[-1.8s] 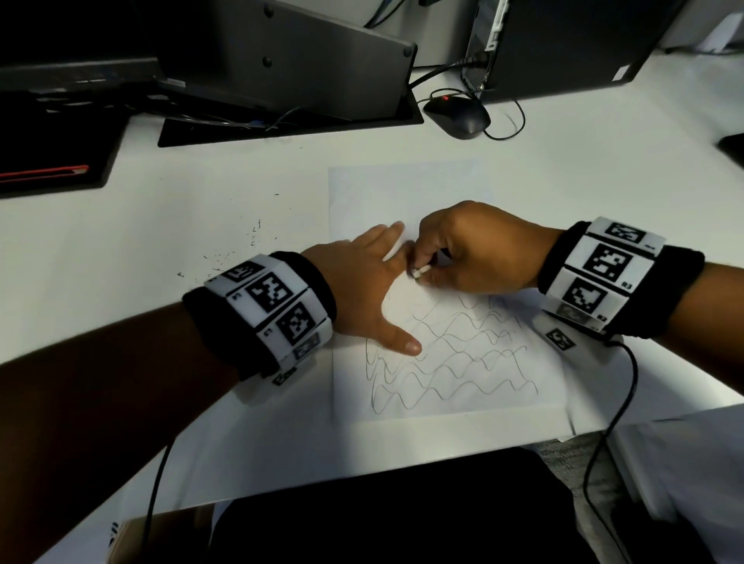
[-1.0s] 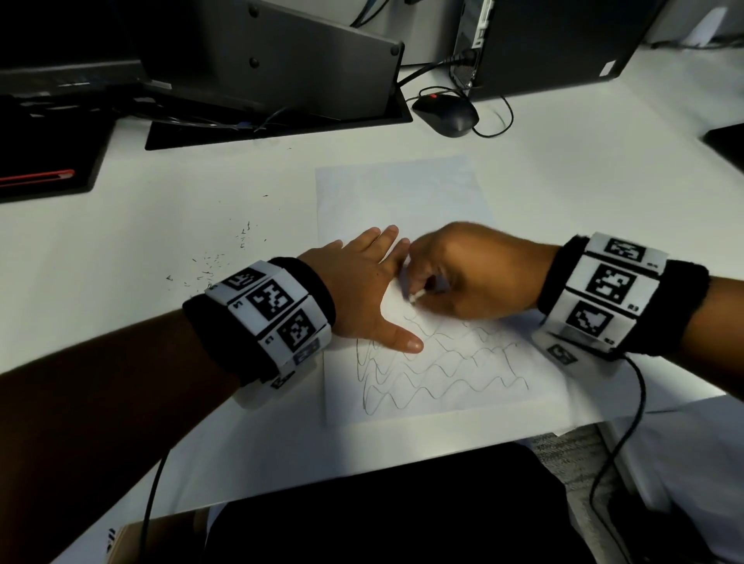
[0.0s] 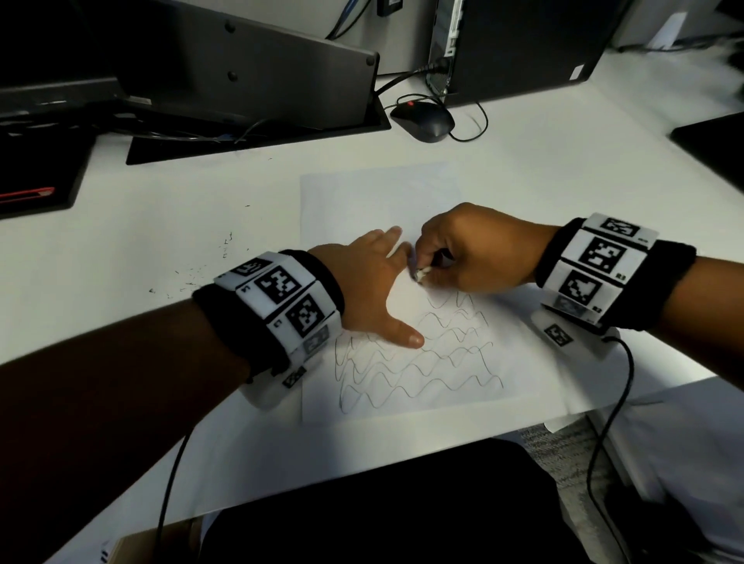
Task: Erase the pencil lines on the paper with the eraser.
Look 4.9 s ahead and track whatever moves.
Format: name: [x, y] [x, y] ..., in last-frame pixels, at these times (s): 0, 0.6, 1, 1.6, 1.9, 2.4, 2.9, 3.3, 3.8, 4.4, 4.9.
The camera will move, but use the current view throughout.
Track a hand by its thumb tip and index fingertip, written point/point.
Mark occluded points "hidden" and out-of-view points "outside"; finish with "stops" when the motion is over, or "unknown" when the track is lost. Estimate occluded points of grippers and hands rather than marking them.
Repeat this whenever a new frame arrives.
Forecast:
small white eraser: [421, 274] [419, 297] [431, 277] [434, 273] [433, 275] [446, 303] [452, 303] [459, 304] [468, 311] [469, 300] [462, 259]
left hand: [420, 342]/[412, 242] [428, 345]/[416, 251] [426, 347]/[413, 243] [422, 347]/[412, 242] [446, 343]/[434, 259] [444, 345]/[436, 241] [444, 345]/[433, 240] [443, 346]/[434, 240] [461, 347]/[450, 248] stops
right hand: [423, 280]/[419, 281] [419, 301]/[414, 304] [431, 290]/[425, 292] [435, 280]/[432, 283] [433, 282]/[431, 282] [447, 307]/[441, 308] [451, 306]/[448, 307] [457, 308]/[453, 311] [470, 314]/[460, 318] [471, 302]/[461, 306] [468, 268]/[467, 269]

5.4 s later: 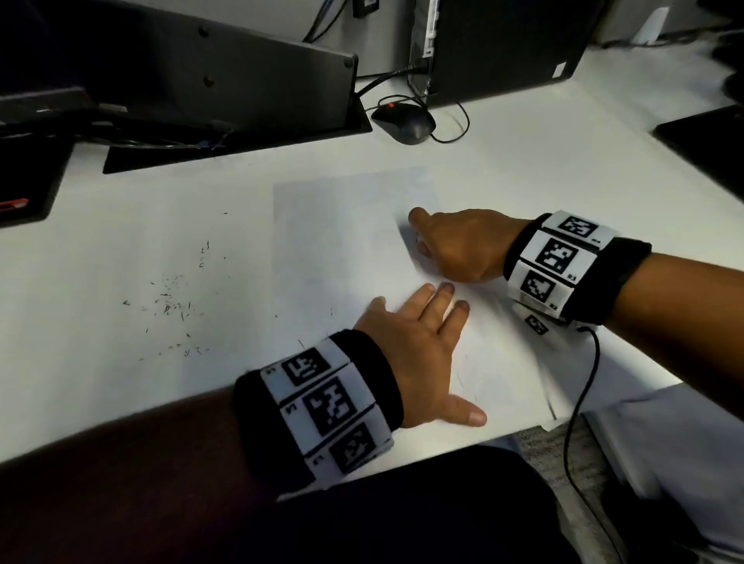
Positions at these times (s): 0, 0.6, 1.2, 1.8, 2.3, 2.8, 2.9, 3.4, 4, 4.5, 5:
small white eraser: hidden hidden hidden hidden hidden [380, 263] [351, 280] [330, 307] [328, 306] [334, 317] [345, 327]
white paper sheet with wavy pencil lines: [372, 297] [372, 295] [369, 292] [370, 294] [371, 294] [380, 286] stops
left hand: [482, 407]/[456, 299] [399, 411]/[325, 336] [394, 364]/[301, 296] [432, 352]/[383, 259] [388, 380]/[338, 284] [338, 379]/[314, 269] [345, 375]/[318, 266] [349, 371]/[340, 273] [348, 372]/[341, 280] [347, 377]/[340, 275] [348, 375]/[335, 260]
right hand: [425, 256]/[426, 239] [421, 251]/[429, 240] [423, 249]/[430, 242] [423, 250]/[429, 241] [429, 250]/[429, 240] [380, 268]/[376, 266] [359, 283]/[353, 282] [334, 316]/[326, 319] [333, 316]/[327, 319] [339, 322]/[335, 330] [350, 324]/[343, 328]

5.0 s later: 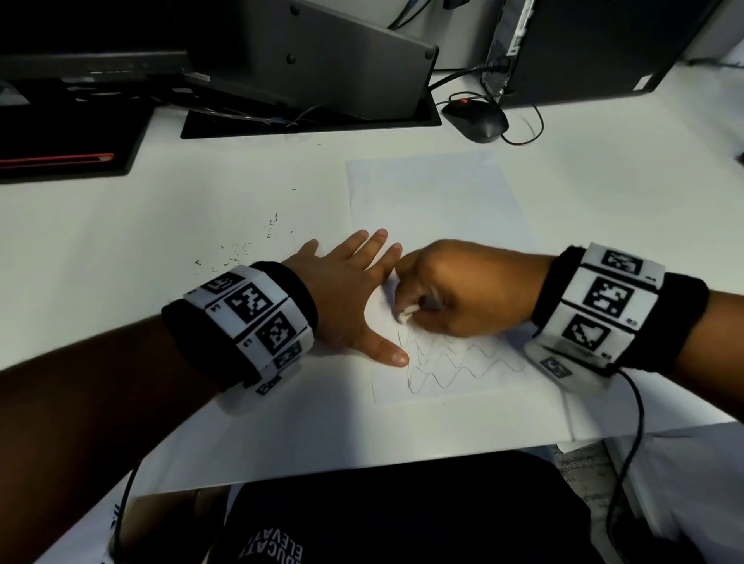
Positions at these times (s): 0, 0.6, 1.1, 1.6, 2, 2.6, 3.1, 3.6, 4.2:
small white eraser: [408, 313] [416, 292] [420, 280] [427, 282] [427, 307] [436, 278] [440, 275] [453, 302] [461, 293]
left hand: [407, 360]/[399, 247] [408, 361]/[399, 245] [417, 348]/[404, 243] [422, 351]/[415, 246] [424, 350]/[416, 243] [431, 350]/[422, 246] [441, 354]/[441, 257] [437, 351]/[436, 243] [432, 356]/[429, 241]
right hand: [415, 310]/[405, 314] [420, 298]/[411, 300] [416, 286]/[412, 286] [431, 291]/[420, 292] [431, 309]/[428, 311] [438, 283]/[430, 282] [445, 285]/[436, 287] [460, 304]/[448, 305] [464, 295]/[454, 296]

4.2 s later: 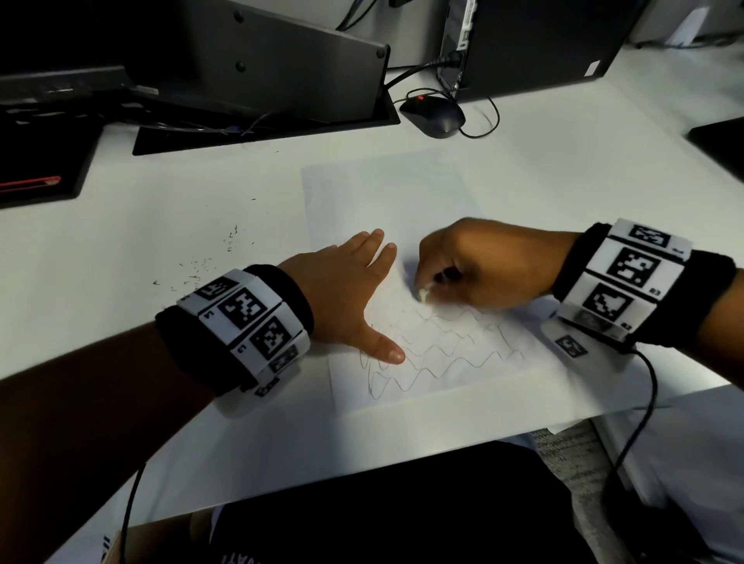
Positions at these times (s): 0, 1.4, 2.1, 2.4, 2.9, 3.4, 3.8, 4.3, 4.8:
small white eraser: [425, 292] [423, 282] [428, 309] [431, 311] [434, 281] [447, 291] [453, 286] stops
white paper sheet with wavy pencil lines: [408, 274] [396, 278] [396, 277] [395, 278] [394, 276] [391, 276] stops
left hand: [401, 357]/[392, 241] [425, 347]/[420, 260] [424, 345]/[419, 247] [423, 344]/[418, 243] [448, 341]/[437, 260] [444, 341]/[435, 246] [441, 341]/[433, 243] [440, 342]/[430, 241] [460, 342]/[453, 263]
right hand: [428, 293]/[419, 295] [425, 295]/[412, 295] [432, 307]/[422, 308] [431, 312]/[426, 315] [437, 289]/[433, 289] [448, 300]/[440, 300] [452, 298]/[445, 300] [455, 304]/[451, 307] [460, 303]/[452, 306]

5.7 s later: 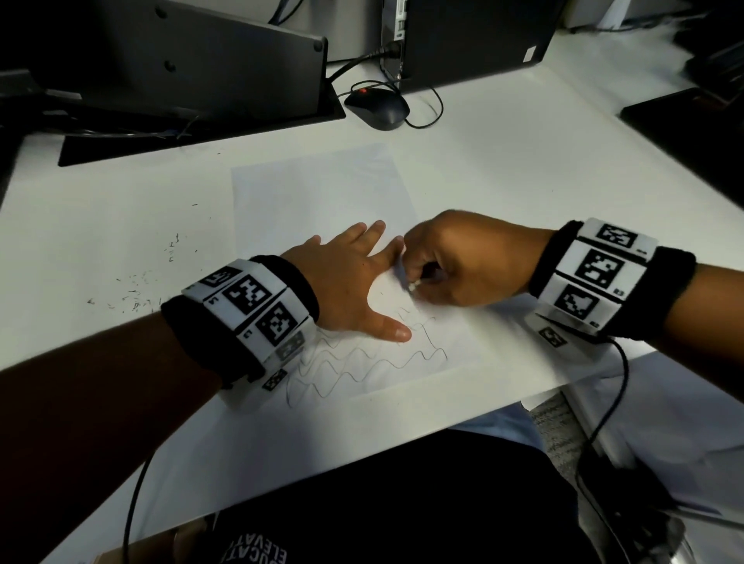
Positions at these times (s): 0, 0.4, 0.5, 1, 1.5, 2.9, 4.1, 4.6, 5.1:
small white eraser: [414, 285] [409, 301] [412, 261] [426, 300] [419, 301] hidden hidden hidden [312, 284]
white paper sheet with wavy pencil lines: [335, 274] [333, 277] [332, 276] [332, 275] [333, 275] [333, 264] [355, 264] [357, 266] [367, 258]
left hand: [409, 334]/[402, 240] [404, 340]/[401, 251] [409, 336]/[406, 246] [422, 333]/[410, 239] [423, 335]/[412, 251] [375, 372]/[301, 277] [335, 375]/[244, 282] [285, 365]/[238, 276] [331, 354]/[327, 251]
right hand: [417, 294]/[410, 295] [408, 302]/[405, 305] [414, 272]/[407, 274] [425, 299]/[420, 303] [418, 303]/[416, 305] [408, 246]/[422, 240] [382, 243]/[396, 235] [386, 243]/[398, 236] [312, 293]/[304, 290]

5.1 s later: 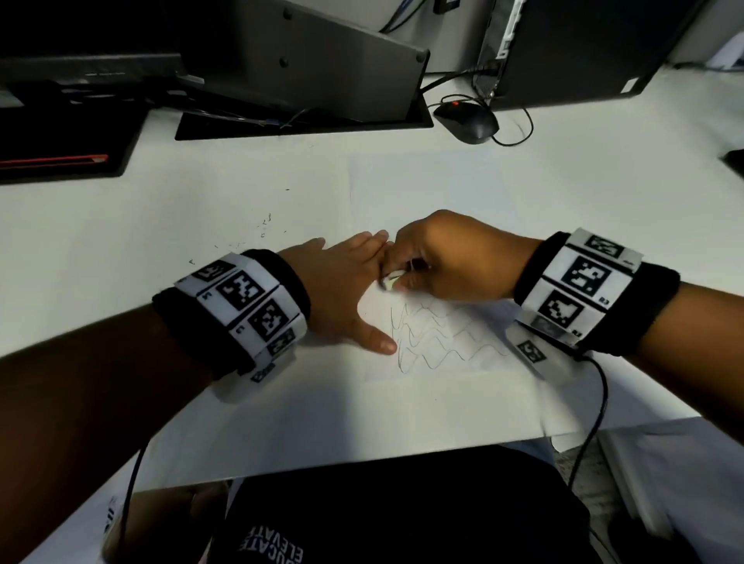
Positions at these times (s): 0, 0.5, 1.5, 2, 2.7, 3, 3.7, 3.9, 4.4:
small white eraser: [392, 279] [392, 286] [406, 317] [410, 306] [423, 282] [426, 310] [435, 289] [431, 308] [452, 273]
left hand: [403, 348]/[404, 250] [404, 354]/[398, 252] [402, 354]/[392, 244] [401, 354]/[391, 244] [413, 349]/[408, 250] [421, 354]/[426, 276] [421, 352]/[427, 246] stops
right hand: [391, 287]/[383, 283] [396, 299]/[385, 294] [413, 316]/[407, 316] [415, 309]/[413, 307] [426, 293]/[413, 290] [433, 309]/[415, 310] [439, 303]/[427, 301] [440, 311]/[431, 311] [452, 280]/[443, 280]

